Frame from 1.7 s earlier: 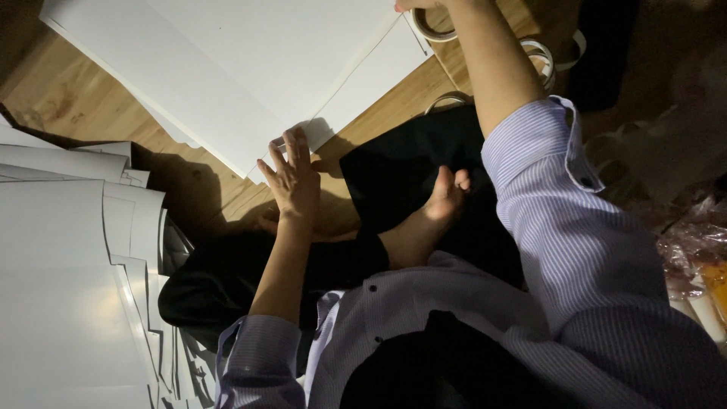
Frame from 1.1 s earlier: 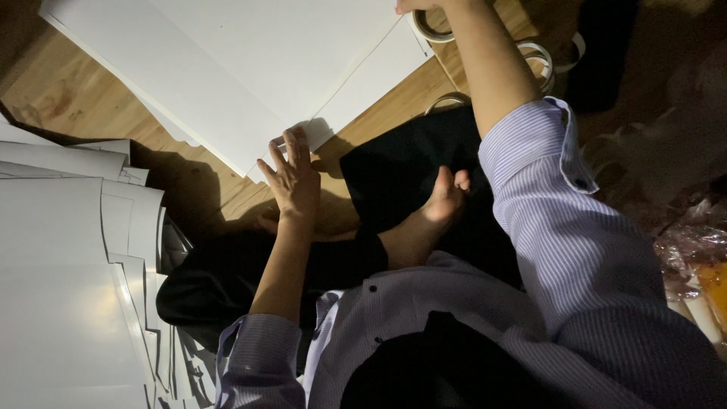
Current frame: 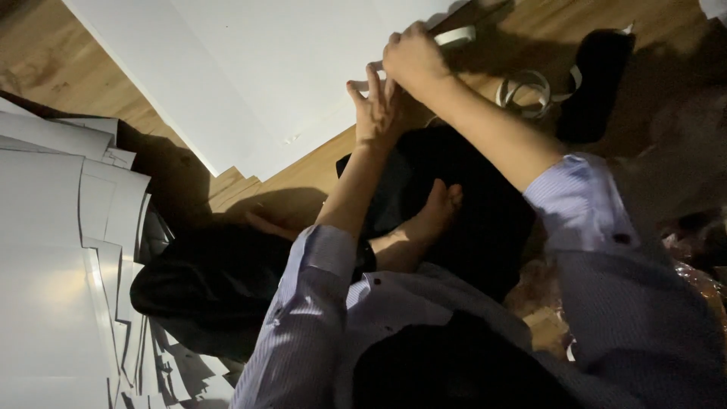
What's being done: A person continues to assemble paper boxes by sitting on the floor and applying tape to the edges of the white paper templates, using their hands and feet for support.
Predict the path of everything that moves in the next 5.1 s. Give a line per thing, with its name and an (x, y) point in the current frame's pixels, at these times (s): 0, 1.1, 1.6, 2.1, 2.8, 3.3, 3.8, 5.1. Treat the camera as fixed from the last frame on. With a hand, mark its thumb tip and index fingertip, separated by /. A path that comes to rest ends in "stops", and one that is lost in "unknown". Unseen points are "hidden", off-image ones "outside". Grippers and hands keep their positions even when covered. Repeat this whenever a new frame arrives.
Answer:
white tape roll: (451, 39) (398, 139) (299, 182) (287, 198) (285, 200) (283, 200) (283, 201) (315, 192)
white paper box template: (261, 62) (271, 61) (154, 188) (64, 286) stops
left hand: (401, 101)/(404, 67) (167, 82)/(167, 76) unknown
right hand: (398, 53)/(404, 51) (359, 91)/(368, 85) (273, 174)/(276, 174) (249, 184)/(256, 189) (248, 182)/(254, 189) (246, 181)/(254, 185) (247, 180)/(255, 186) (264, 172)/(262, 165)

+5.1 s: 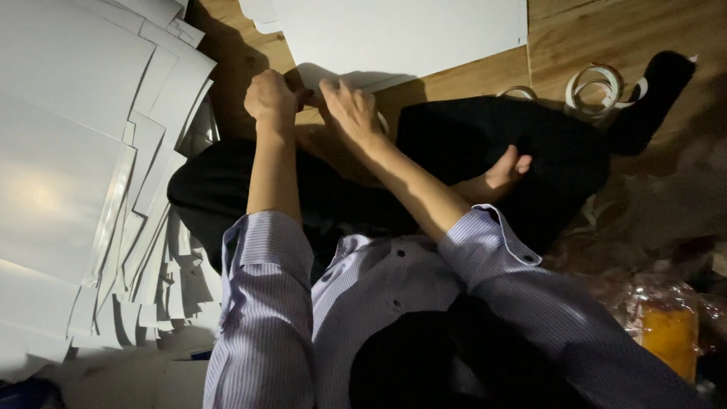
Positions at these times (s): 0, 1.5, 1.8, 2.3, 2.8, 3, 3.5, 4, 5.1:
white tape roll: (373, 124) (455, 92) (454, 93) (452, 95) (460, 85) (507, 63) (573, 40) (561, 44) (540, 58)
left hand: (310, 97)/(277, 91) (313, 96)/(284, 101) (313, 95)/(288, 103) (306, 92)/(278, 86) (416, 88)/(433, 46) (416, 93)/(429, 50) (424, 87)/(437, 48) (428, 89)/(438, 49) (502, 80)/(520, 33)
right hand: (327, 87)/(328, 79) (430, 60)/(433, 60) (431, 60)/(433, 60) (430, 59)/(433, 60) (440, 42)/(446, 31) (469, 38)/(480, 24) (546, 14)/(547, 22) (541, 14)/(543, 17) (520, 28)/(526, 41)

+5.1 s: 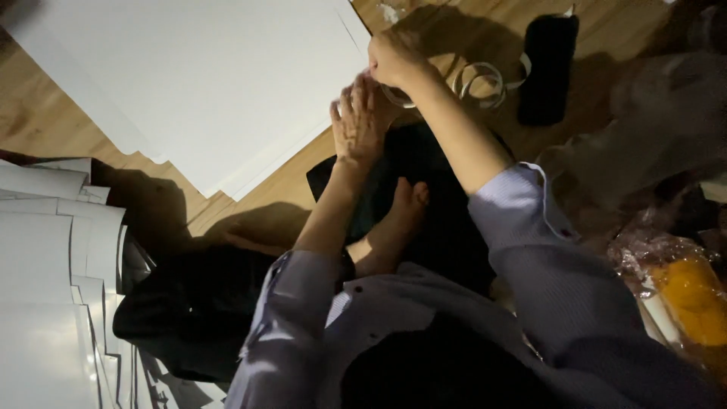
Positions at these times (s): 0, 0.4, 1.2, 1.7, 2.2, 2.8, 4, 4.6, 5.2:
white tape roll: (402, 89) (413, 74) (370, 145) (366, 159) (335, 145) (295, 169) (288, 174) (287, 176) (330, 125)
white paper box template: (210, 77) (210, 77) (210, 137) (186, 132) (190, 134) (225, 132) (203, 125) stops
left hand: (376, 122)/(369, 79) (390, 111)/(372, 77) (177, 176)/(162, 172) (249, 144)/(245, 148) (174, 167)/(165, 169) (147, 166)/(153, 168) (263, 206)/(247, 179) (266, 210)/(250, 176) (269, 215)/(255, 171)
right hand: (373, 71)/(380, 81) (372, 78)/(373, 67) (306, 134)/(337, 77) (313, 123)/(335, 123) (308, 140)/(313, 141) (258, 160)/(266, 160) (251, 160)/(260, 162) (251, 159)/(260, 164) (289, 129)/(299, 117)

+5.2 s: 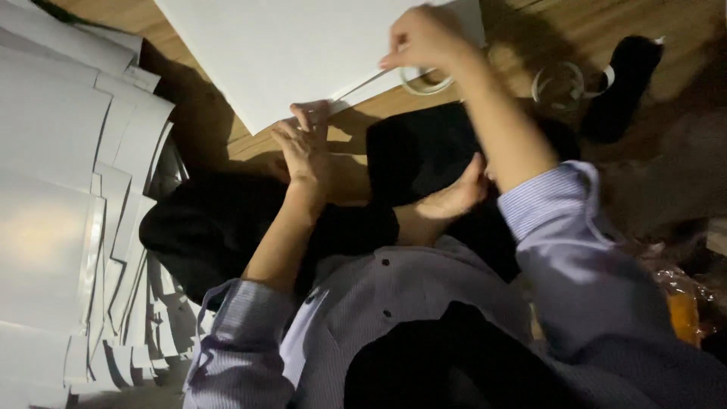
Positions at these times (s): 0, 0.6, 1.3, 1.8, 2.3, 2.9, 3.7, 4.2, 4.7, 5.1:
white tape roll: (426, 74) (495, 33) (486, 42) (489, 40) (472, 51) (446, 99) hidden hidden hidden hidden
white paper box template: (312, 45) (312, 45) (312, 45) (312, 45) (312, 45) (325, 26) (358, 49) (362, 98) (366, 111) (384, 135)
left hand: (320, 154)/(321, 103) (315, 150)/(324, 101) (313, 157)/(326, 99) (436, 73)/(456, 18) (440, 60)/(449, 21) (254, 84)/(218, 92) (254, 100)/(239, 116) (313, 134)/(307, 134) (323, 142)/(319, 144) (313, 166)/(322, 156)
right hand: (380, 66)/(396, 56) (461, 15)/(463, 19) (461, 18)/(461, 17) (460, 10)/(462, 19) outside (382, 71)/(429, 13) (360, 93)/(375, 50) (364, 170)/(356, 160) (361, 205)/(361, 203) (356, 217)/(369, 209)

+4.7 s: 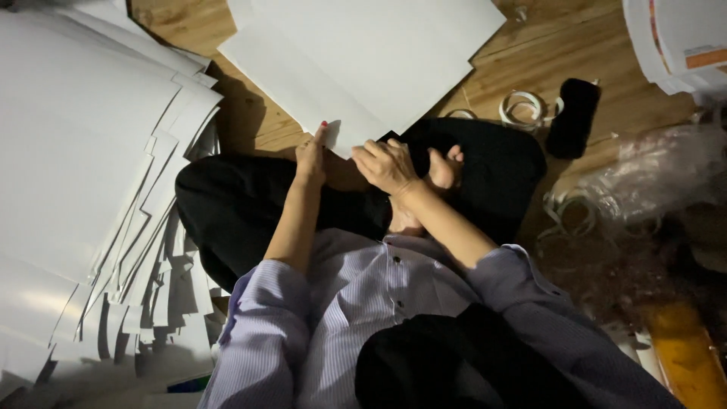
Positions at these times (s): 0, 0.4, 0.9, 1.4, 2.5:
white tape roll: hidden hidden (392, 190) (403, 188) (420, 168)
white paper box template: (361, 62) (366, 65) (372, 80) (388, 75) (384, 67)
left hand: (331, 121)/(328, 135) (321, 132)/(329, 131) (338, 146)/(340, 143) (358, 149)/(357, 137) (343, 93)/(347, 94)
right hand: (356, 154)/(356, 152) (351, 162)/(363, 158) (340, 178)/(361, 165) (365, 170)/(373, 160) (394, 145)/(400, 138)

